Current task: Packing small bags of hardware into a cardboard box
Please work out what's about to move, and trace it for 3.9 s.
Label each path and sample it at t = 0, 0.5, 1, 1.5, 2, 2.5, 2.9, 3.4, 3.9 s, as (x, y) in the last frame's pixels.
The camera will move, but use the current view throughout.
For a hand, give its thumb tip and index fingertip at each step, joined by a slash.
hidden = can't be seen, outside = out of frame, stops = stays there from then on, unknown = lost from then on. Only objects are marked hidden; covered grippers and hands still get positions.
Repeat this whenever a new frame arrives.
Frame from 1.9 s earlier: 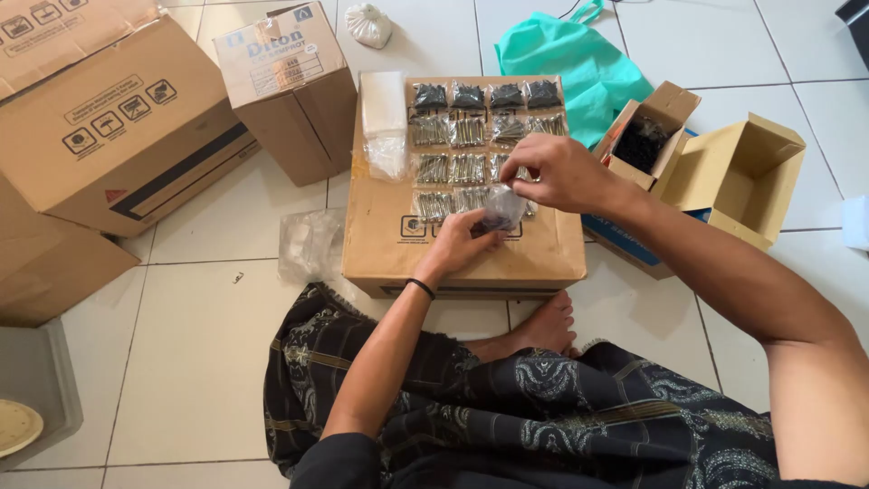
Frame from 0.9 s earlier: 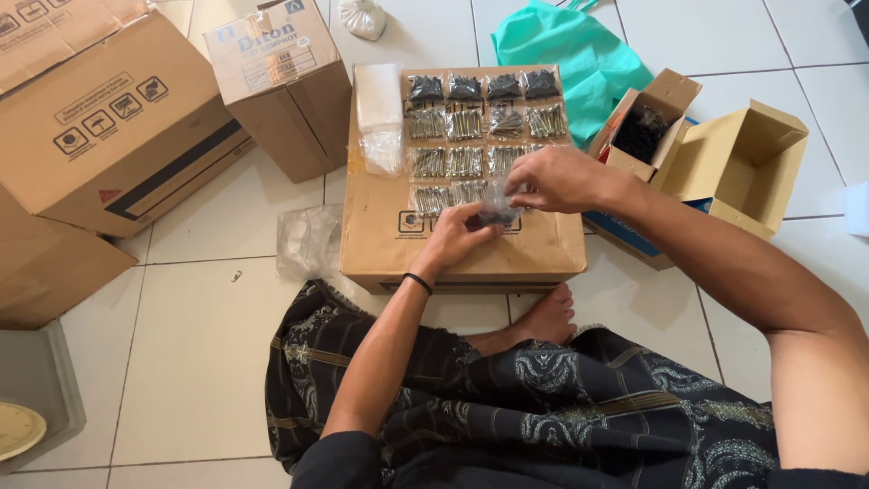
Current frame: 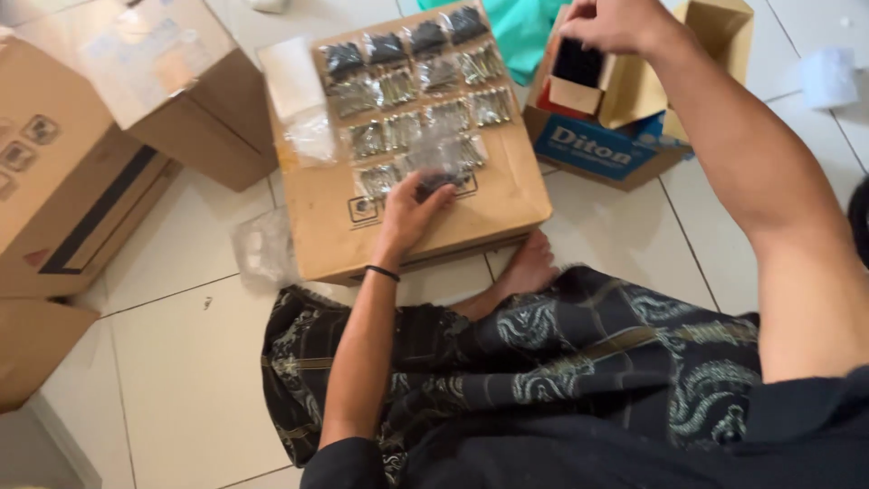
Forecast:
right hand: (566, 27)/(569, 35) (570, 63)/(555, 55) (567, 64)/(563, 64) (565, 61)/(564, 57) (574, 36)/(573, 32) (530, 44)/(528, 49) (447, 117)/(443, 115) (499, 68)/(491, 67) (579, 36)/(572, 28)

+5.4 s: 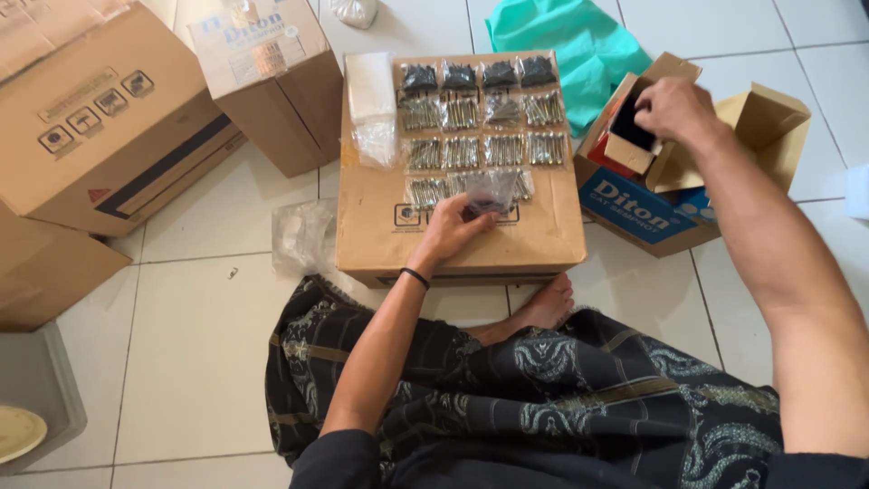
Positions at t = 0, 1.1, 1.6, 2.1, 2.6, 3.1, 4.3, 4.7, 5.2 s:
right hand: (638, 115)/(636, 111) (497, 200)/(502, 194) (512, 173)/(518, 173) (531, 208)/(522, 207) (532, 202)/(534, 196) (515, 174)/(520, 169) (516, 185)/(496, 186) (534, 167)/(506, 157) (638, 134)/(633, 125)

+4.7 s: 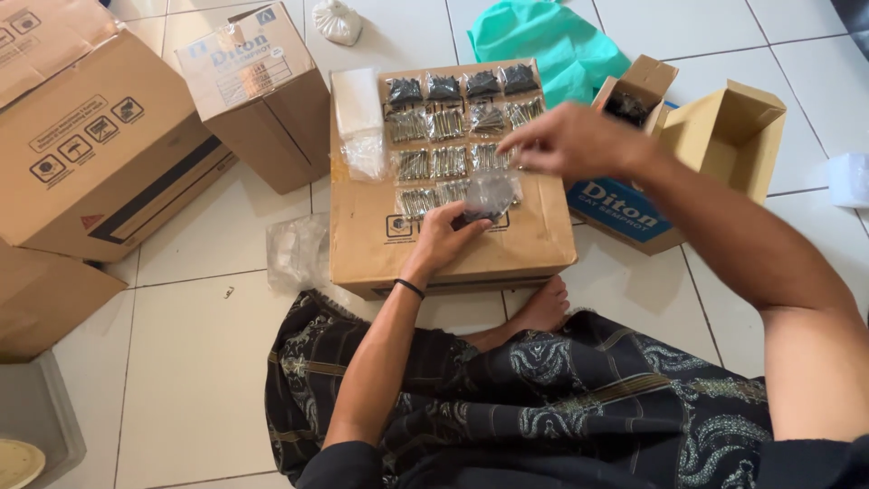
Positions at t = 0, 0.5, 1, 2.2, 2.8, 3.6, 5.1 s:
right hand: (522, 171)/(494, 163) (624, 133)/(618, 124) (616, 129)/(609, 121) (539, 129)/(535, 123) (496, 182)/(491, 173) (509, 163)/(508, 159) (620, 133)/(621, 133)

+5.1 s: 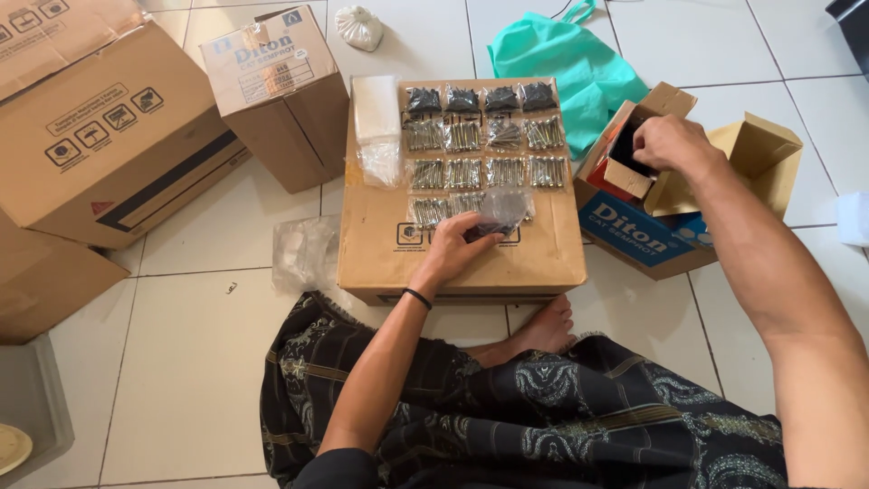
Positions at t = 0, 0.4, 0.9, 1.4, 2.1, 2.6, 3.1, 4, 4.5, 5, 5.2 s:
right hand: (635, 156)/(635, 156) (624, 114)/(627, 112) (521, 189)/(528, 182) (529, 189)/(537, 180) (511, 212)/(518, 212) (506, 203)/(521, 204) (511, 209)/(514, 207) (509, 205)/(513, 203) (534, 165)/(533, 163) (597, 142)/(611, 148) (631, 154)/(631, 156)

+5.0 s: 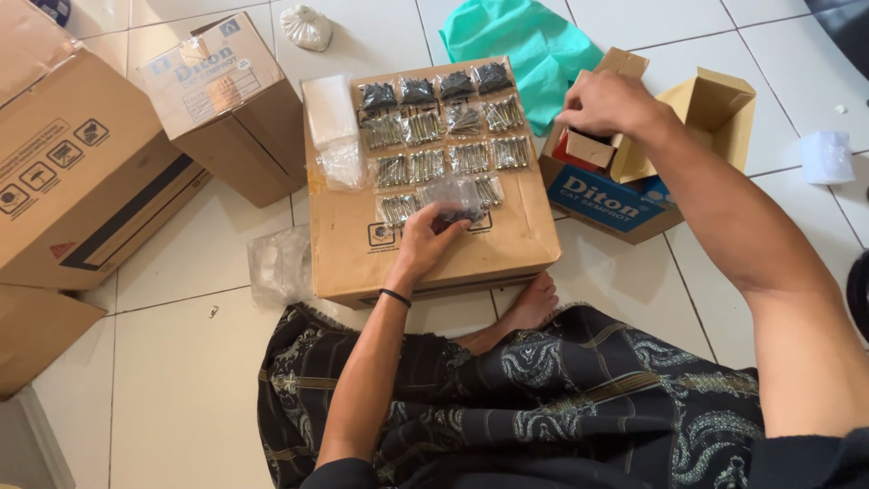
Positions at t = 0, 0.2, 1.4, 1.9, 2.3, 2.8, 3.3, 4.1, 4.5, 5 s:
small clear plastic bag of black screws: (455, 202) (455, 202) (462, 199) (466, 201) (466, 205) (468, 208) (471, 202) (467, 201) (472, 202) (477, 205)
left hand: (466, 225)/(463, 209) (467, 225)/(464, 212) (472, 223)/(465, 208) (471, 226)/(460, 214) (477, 229)/(463, 215) (484, 230)/(465, 217) (476, 225)/(468, 219) (477, 225)/(462, 217) stops
right hand: (556, 117)/(572, 122) (593, 124)/(593, 126) (551, 104)/(548, 98) (485, 179)/(482, 169) (485, 198)/(484, 189) (485, 202)/(487, 203) (549, 90)/(553, 91) (595, 112)/(588, 110) (595, 109)/(602, 109) (493, 178)/(494, 169)

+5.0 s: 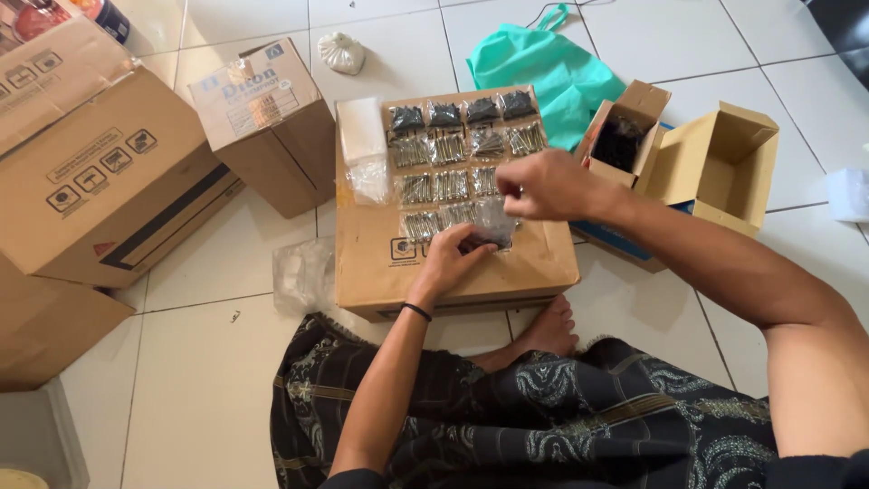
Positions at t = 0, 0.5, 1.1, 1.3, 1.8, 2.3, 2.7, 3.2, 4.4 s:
left hand: (497, 250)/(483, 241) (496, 249)/(487, 237) (493, 245)/(487, 234) (495, 246)/(488, 234) (496, 254)/(485, 240) (491, 243)/(488, 232) (489, 239)/(485, 225) (491, 241)/(483, 224) (495, 245)/(491, 227)
right hand: (509, 202)/(511, 193) (510, 213)/(511, 207) (507, 204)/(510, 196) (506, 212)/(508, 205) (493, 232)/(500, 232) (627, 142)/(623, 139) (594, 142)/(604, 134) (593, 143)/(594, 132) (510, 187)/(492, 177)

